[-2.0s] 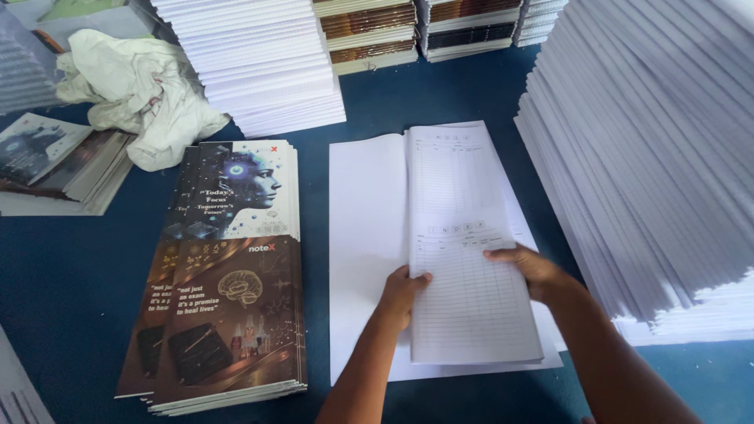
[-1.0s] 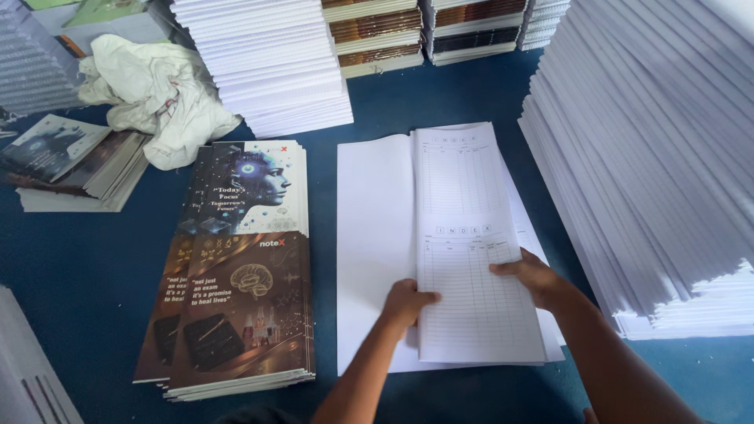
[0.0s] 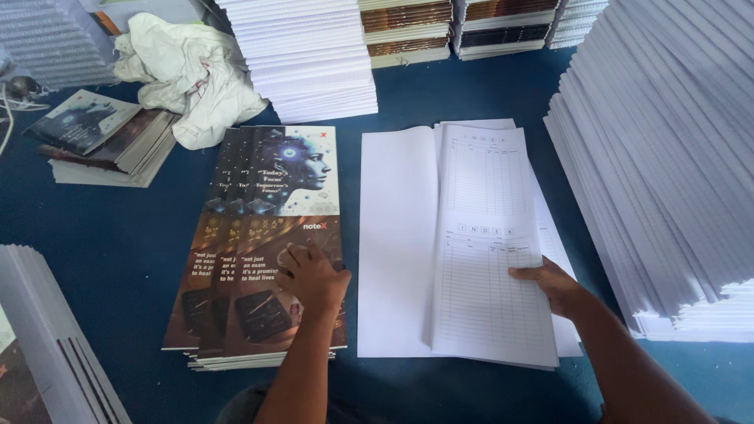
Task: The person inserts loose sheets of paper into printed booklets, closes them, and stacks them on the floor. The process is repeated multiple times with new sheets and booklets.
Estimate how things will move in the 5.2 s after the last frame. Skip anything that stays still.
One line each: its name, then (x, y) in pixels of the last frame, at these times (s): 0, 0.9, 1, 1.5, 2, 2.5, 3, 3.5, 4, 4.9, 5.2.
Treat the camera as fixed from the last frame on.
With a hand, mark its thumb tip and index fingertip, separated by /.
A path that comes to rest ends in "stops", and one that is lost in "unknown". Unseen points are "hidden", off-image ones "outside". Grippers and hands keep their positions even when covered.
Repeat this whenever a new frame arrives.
folded paper bundle with index page: (490, 239) (490, 239) (491, 239) (507, 227) (542, 209) (537, 196) (494, 221) (485, 217) (483, 199) hidden hidden
printed noteX booklet cover: (286, 230) (290, 225) (295, 218) (354, 215) (423, 215) (423, 218) (424, 216) (432, 226) (433, 224) (429, 217) (431, 217)
left hand: (346, 270)/(306, 240) (345, 249)/(339, 257) (345, 244)/(340, 251) (392, 237)/(390, 240) (459, 240)/(456, 242) (458, 246)/(458, 248) (464, 243)/(461, 246) (482, 259)/(470, 271) (387, 250)/(376, 236) (379, 245)/(374, 227) (379, 246)/(375, 227)
right hand: (504, 270)/(508, 257) (504, 272)/(510, 260) (504, 272)/(511, 258) (522, 254)/(533, 235) (561, 238)/(564, 218) (557, 226)/(562, 209) (494, 249)/(496, 233) (482, 256)/(469, 243) (476, 253)/(471, 239) (471, 244)/(469, 240) (472, 243)/(470, 241)

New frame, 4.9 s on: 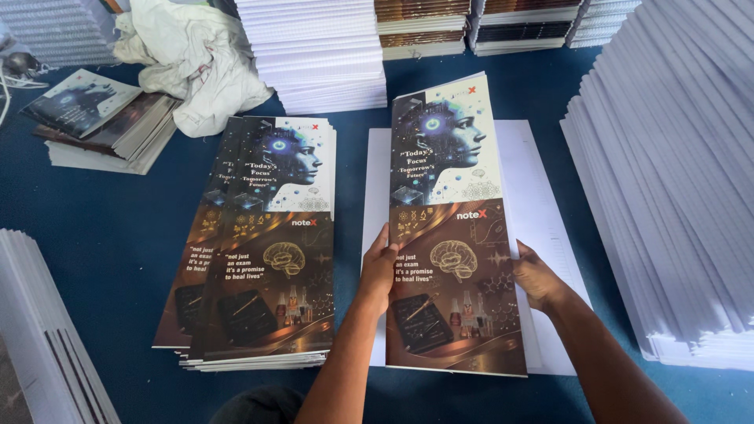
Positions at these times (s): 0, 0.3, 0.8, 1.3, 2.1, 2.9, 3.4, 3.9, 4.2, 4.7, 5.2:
printed noteX booklet cover: (450, 219) (452, 219) (456, 216) (458, 216) (460, 228) (457, 234) (458, 238) (455, 234) (443, 223) (350, 207) (159, 248)
left hand: (394, 245)/(389, 226) (394, 247)/(390, 226) (400, 247)/(394, 224) (412, 250)/(395, 228) (423, 262)/(408, 233) (420, 263)/(404, 235) (422, 261)/(413, 249) (421, 268)/(412, 239) (408, 256)/(401, 227) (314, 253)/(305, 219) (122, 309)/(111, 274)
right hand: (492, 249)/(488, 243) (493, 248)/(489, 244) (491, 254)/(486, 248) (497, 267)/(499, 254) (496, 281)/(501, 263) (511, 247)/(503, 247) (483, 267)/(487, 260) (481, 263)/(482, 256) (471, 249)/(474, 242) (380, 229)/(384, 220) (201, 264)/(202, 244)

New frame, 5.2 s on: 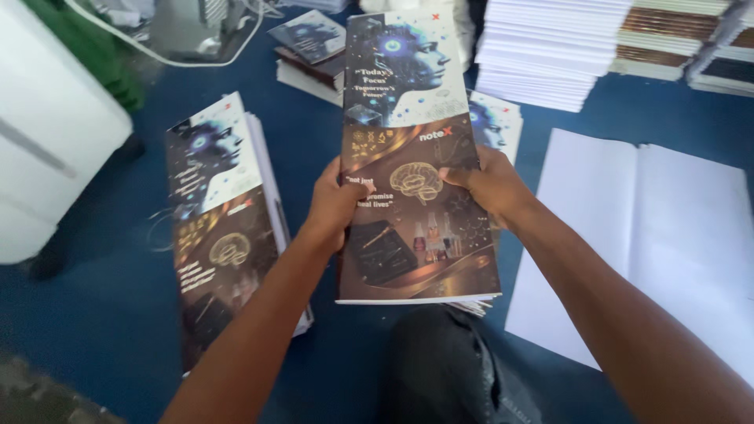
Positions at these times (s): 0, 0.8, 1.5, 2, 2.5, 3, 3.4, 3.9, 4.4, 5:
printed noteX booklet cover: (412, 151) (231, 180) (225, 220) (232, 218) (233, 219) (232, 221) (227, 222) (230, 222) (226, 200) (226, 200)
left hand: (370, 187)/(367, 159) (199, 230)/(189, 200) (193, 260)/(185, 242) (201, 256)/(187, 246) (202, 259)/(190, 247) (203, 266)/(189, 250) (196, 269)/(172, 237) (205, 256)/(198, 241) (226, 236)/(222, 226) (439, 196)/(441, 180)
right hand: (443, 173)/(439, 160) (282, 225)/(279, 202) (270, 268)/(271, 240) (278, 266)/(281, 239) (282, 269)/(292, 233) (279, 274)/(286, 234) (279, 275)/(290, 231) (276, 270)/(285, 227) (365, 218)/(366, 184) (566, 266)/(569, 246)

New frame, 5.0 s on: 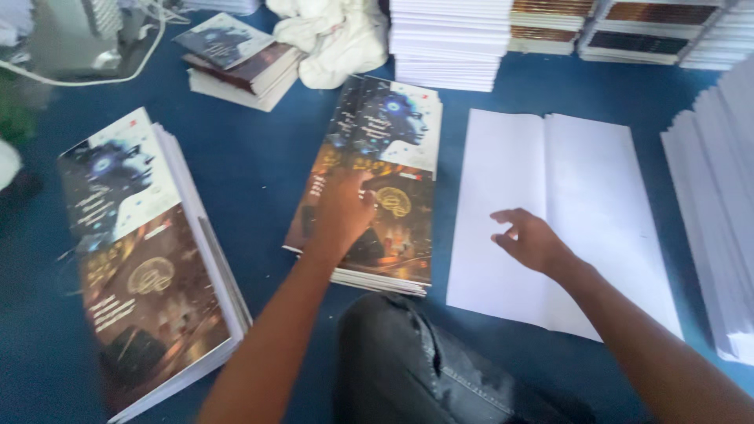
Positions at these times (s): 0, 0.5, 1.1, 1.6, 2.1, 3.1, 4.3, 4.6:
left hand: (368, 192)/(367, 175) (472, 238)/(454, 225) (462, 247)/(441, 235) (467, 245)/(464, 252) (473, 242)/(470, 249) (468, 243)/(450, 231) (555, 226)/(558, 208) (656, 222)/(660, 199)
right hand: (495, 238)/(495, 219) (525, 280)/(524, 262) (511, 291)/(517, 269) (495, 298)/(509, 270) (497, 279)/(499, 280) (511, 263)/(514, 267) outside outside

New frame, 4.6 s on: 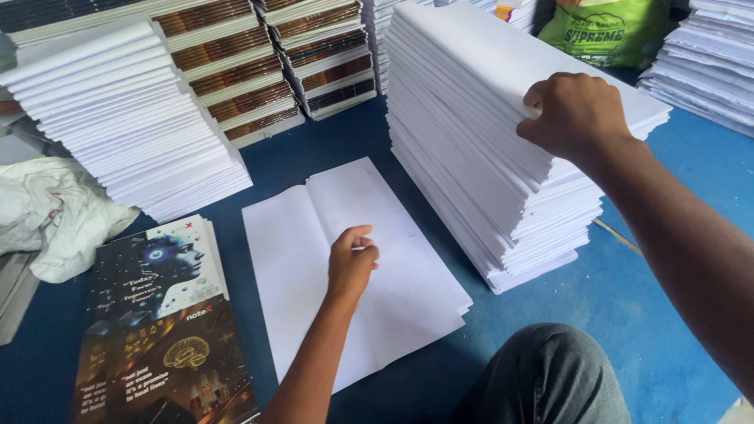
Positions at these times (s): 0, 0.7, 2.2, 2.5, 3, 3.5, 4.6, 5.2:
folded bundle of ruled paper: (518, 59) (536, 67) (461, 95) (433, 111) (393, 159) (376, 217) (371, 247) (371, 248)
white index sheet: (338, 261) (338, 261) (338, 261) (338, 261) (338, 261) (338, 261) (323, 277) (323, 279)
left hand: (373, 251)/(371, 230) (448, 112)/(495, 124) (408, 147)/(418, 147) (377, 172)/(384, 166) (343, 244)/(345, 230) (319, 321)/(316, 316) (289, 356)/(280, 354) (286, 358)/(280, 364)
right hand: (531, 127)/(531, 105) (483, 118)/(494, 115) (501, 121)/(537, 137) (467, 128)/(474, 137) (411, 183)/(418, 171) (399, 234)/(400, 214) (393, 254)/(397, 239) (394, 256)/(400, 242)

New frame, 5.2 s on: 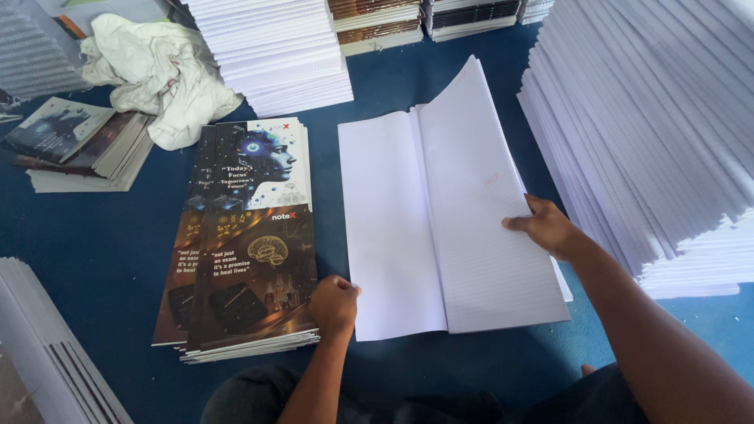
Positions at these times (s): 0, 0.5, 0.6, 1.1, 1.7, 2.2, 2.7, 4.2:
folded bundle of ruled paper: (479, 205) (479, 203) (478, 203) (478, 204) (477, 203) (478, 203) (475, 203) (526, 228)
white index sheet: (408, 220) (408, 220) (407, 220) (407, 220) (408, 219) (409, 219) (407, 219) (471, 201)
left hand: (358, 289)/(351, 292) (366, 290)/(343, 280) (364, 291)/(348, 285) (368, 290)/(356, 284) (372, 286)/(364, 303) (368, 284)/(357, 285) (365, 278)/(357, 282) (432, 227)/(409, 215)

